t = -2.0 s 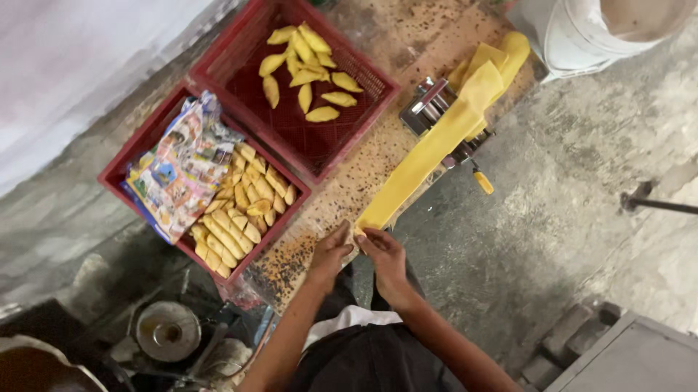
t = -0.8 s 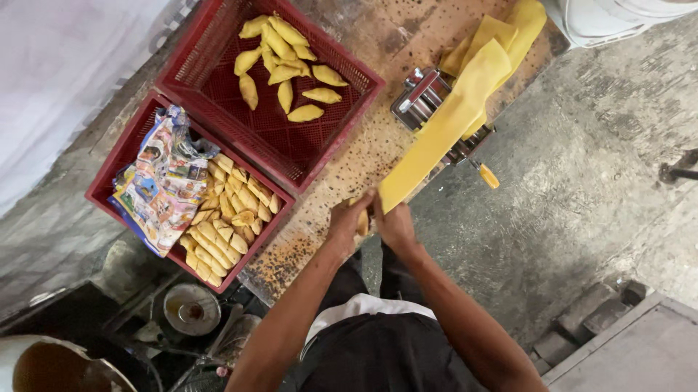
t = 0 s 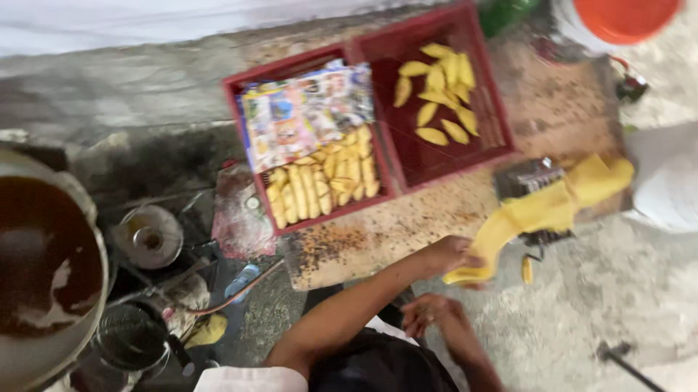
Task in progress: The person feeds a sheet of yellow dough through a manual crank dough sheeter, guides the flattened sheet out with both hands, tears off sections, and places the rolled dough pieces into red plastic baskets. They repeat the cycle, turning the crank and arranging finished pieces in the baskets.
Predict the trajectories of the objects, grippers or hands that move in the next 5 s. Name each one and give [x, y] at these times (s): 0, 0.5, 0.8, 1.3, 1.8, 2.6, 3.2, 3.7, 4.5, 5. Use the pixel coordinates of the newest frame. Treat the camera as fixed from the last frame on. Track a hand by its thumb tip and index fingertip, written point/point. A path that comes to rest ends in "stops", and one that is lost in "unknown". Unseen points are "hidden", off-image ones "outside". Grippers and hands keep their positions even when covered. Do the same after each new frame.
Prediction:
long yellow dough sheet: [523, 216] [503, 218] [510, 216] [495, 219] [503, 220] [517, 214] [615, 194] [518, 223] [523, 224] [513, 222]
banana piece for dough wrapping: hidden [351, 183] [427, 248] [386, 257] [400, 267] [401, 251] [421, 171] [442, 86] stops
banana piece for dough wrapping: hidden hidden hidden hidden hidden hidden hidden [350, 199] [466, 252] [428, 259]
left hand: [479, 266]/[481, 259] [403, 253]/[405, 246] [403, 249]/[407, 243] [384, 262]/[384, 246] [419, 264]/[410, 266] [432, 241]/[424, 251] [500, 196]/[519, 195] [458, 243]/[447, 245] [431, 239]/[436, 237] [424, 251]/[432, 230]
right hand: [440, 282]/[412, 297] [353, 202]/[352, 181] [416, 244]/[423, 230] [405, 271]/[408, 263] [417, 271]/[410, 264] [455, 234]/[443, 236] outside/[657, 222] [344, 226]/[359, 216] [456, 255]/[466, 247] [442, 261]/[434, 253]

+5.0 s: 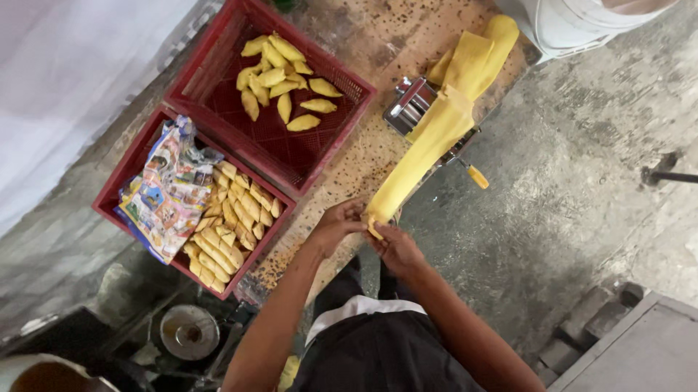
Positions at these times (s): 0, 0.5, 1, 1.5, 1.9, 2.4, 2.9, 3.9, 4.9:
long yellow dough sheet: [428, 147] [431, 143] [437, 130] [462, 83] [445, 135] [349, 232] [441, 130] [420, 144] [440, 134]
banana piece for dough wrapping: [374, 229] [383, 215] [390, 194] [296, 188] [235, 63] stops
banana piece for dough wrapping: hidden hidden hidden hidden hidden hidden hidden [301, 215] [395, 201]
left hand: [366, 225]/[366, 199] [384, 202]/[380, 223] [399, 178]/[398, 183] [306, 165]/[312, 172] [436, 183]/[450, 165] [323, 337]/[333, 334] [418, 170]/[407, 163] [366, 191]/[368, 176] [398, 188]/[395, 186]
right hand: [384, 224]/[377, 220] [394, 205]/[389, 198] [400, 176]/[383, 186] [535, 16]/[496, 33] [440, 191]/[418, 206] [392, 217]/[387, 203] [474, 117]/[468, 110] [303, 219]/[300, 204] [401, 202]/[394, 197]

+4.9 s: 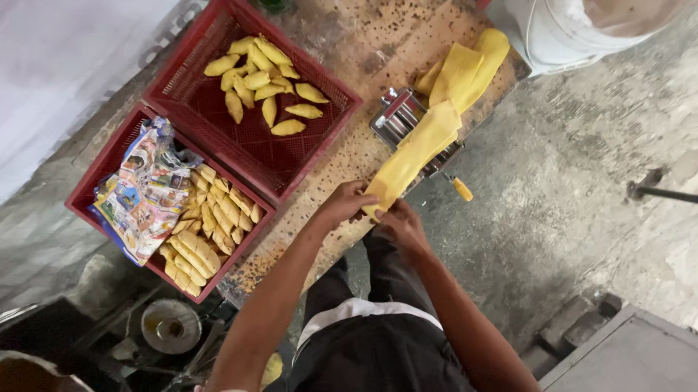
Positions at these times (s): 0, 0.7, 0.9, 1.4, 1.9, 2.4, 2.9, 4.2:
long yellow dough sheet: [420, 147] [422, 145] [422, 145] [431, 135] [443, 116] [399, 180] [361, 189] [378, 205]
banana piece for dough wrapping: [373, 210] [377, 210] [376, 206] [377, 184] [288, 179] [281, 86] stops
banana piece for dough wrapping: hidden hidden hidden hidden hidden hidden [222, 211] [316, 325]
left hand: [377, 198]/[375, 194] [384, 199]/[374, 213] [382, 189]/[376, 211] [389, 164]/[384, 175] [290, 154]/[304, 165] [384, 222]/[389, 213] [309, 262]/[307, 259] [314, 322]/[315, 296]
right hand: [378, 212]/[373, 206] [388, 203]/[382, 201] [384, 203]/[383, 196] [389, 161]/[382, 159] [498, 52]/[465, 64] [341, 256]/[333, 275] [207, 236]/[205, 214] [319, 315]/[312, 315]

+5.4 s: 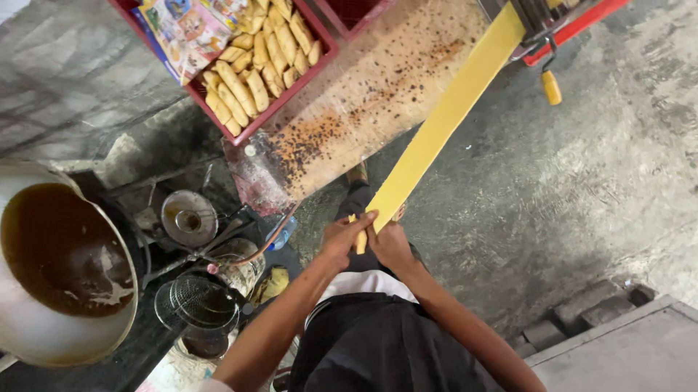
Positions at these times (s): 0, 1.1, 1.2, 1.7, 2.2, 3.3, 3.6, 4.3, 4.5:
long yellow dough sheet: [447, 114] [456, 56] [451, 53] [442, 55] [458, 77] [472, 71] [473, 74] [492, 33] [480, 40]
banana piece for dough wrapping: [359, 234] outside stops
banana piece for dough wrapping: hidden [286, 96] [282, 95] [345, 108] [357, 159] [388, 145] [378, 147] outside outside
left hand: [367, 215]/[360, 220] [379, 145]/[383, 143] [372, 143]/[378, 142] [347, 138]/[357, 135] [357, 172]/[361, 153] [394, 139]/[398, 142] [392, 137]/[393, 144] [470, 86]/[463, 75] [448, 85]/[445, 79]
right hand: [372, 225]/[370, 221] [290, 96]/[289, 83] [286, 93]/[277, 75] [338, 116]/[343, 104] [371, 170]/[371, 165] [400, 147]/[381, 164] [407, 147]/[403, 151] [339, 102]/[340, 91] [278, 85]/[263, 60]

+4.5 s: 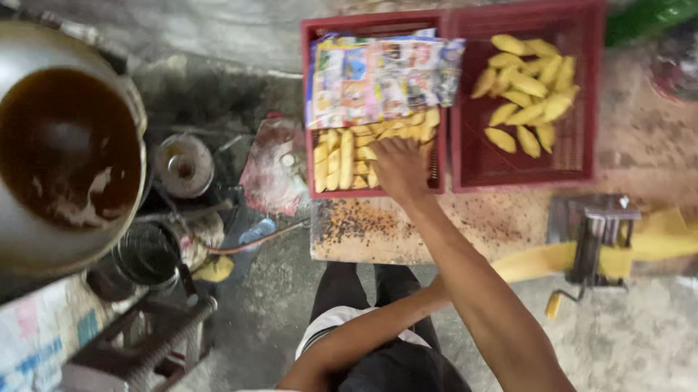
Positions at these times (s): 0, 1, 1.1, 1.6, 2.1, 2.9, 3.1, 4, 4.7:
long yellow dough sheet: [540, 260] [538, 258] [543, 259] [548, 259] [542, 262] [559, 264] [554, 263] [632, 256] [654, 261]
dough sheeter crank with yellow handle: [552, 306] [552, 306] [552, 306] [552, 306] [552, 306] [552, 306] [552, 306] [552, 306] [494, 308]
banana piece for dough wrapping: hidden [401, 194] [443, 229] [450, 263] [452, 266] [490, 261] [485, 252] [519, 154] hidden
left hand: [496, 269]/[495, 261] [459, 257]/[460, 250] [445, 248]/[451, 242] [433, 249]/[443, 255] [458, 265]/[455, 257] [504, 257]/[492, 259] [513, 251]/[504, 249] [550, 167]/[542, 141] outside/[680, 254]
right hand: [375, 173]/[378, 148] [409, 202]/[402, 188] [441, 236]/[445, 217] [461, 274]/[472, 271] [464, 272]/[451, 266] [512, 252]/[480, 247] [517, 249]/[504, 242] [488, 321]/[471, 313] [494, 301]/[493, 285]

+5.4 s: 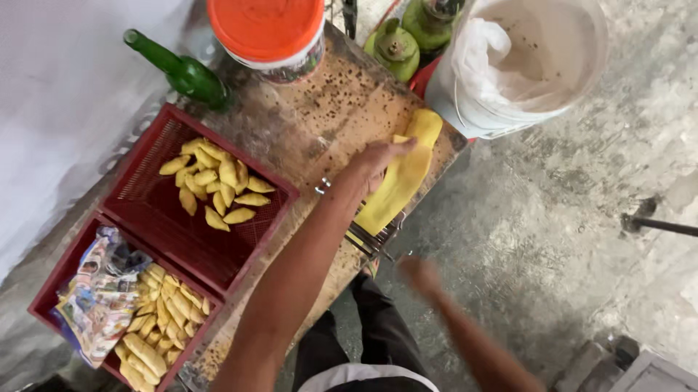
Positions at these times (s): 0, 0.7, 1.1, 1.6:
dough sheeter crank with yellow handle: [408, 268] [429, 246] [411, 262] [398, 328]
left hand: [415, 138]/[406, 144] [416, 137]/[422, 143] [422, 133]/[426, 137] [437, 145]/[440, 140]
right hand: [396, 271]/[390, 257] [416, 256]/[408, 240] [398, 275]/[388, 259] [408, 337]/[391, 324]

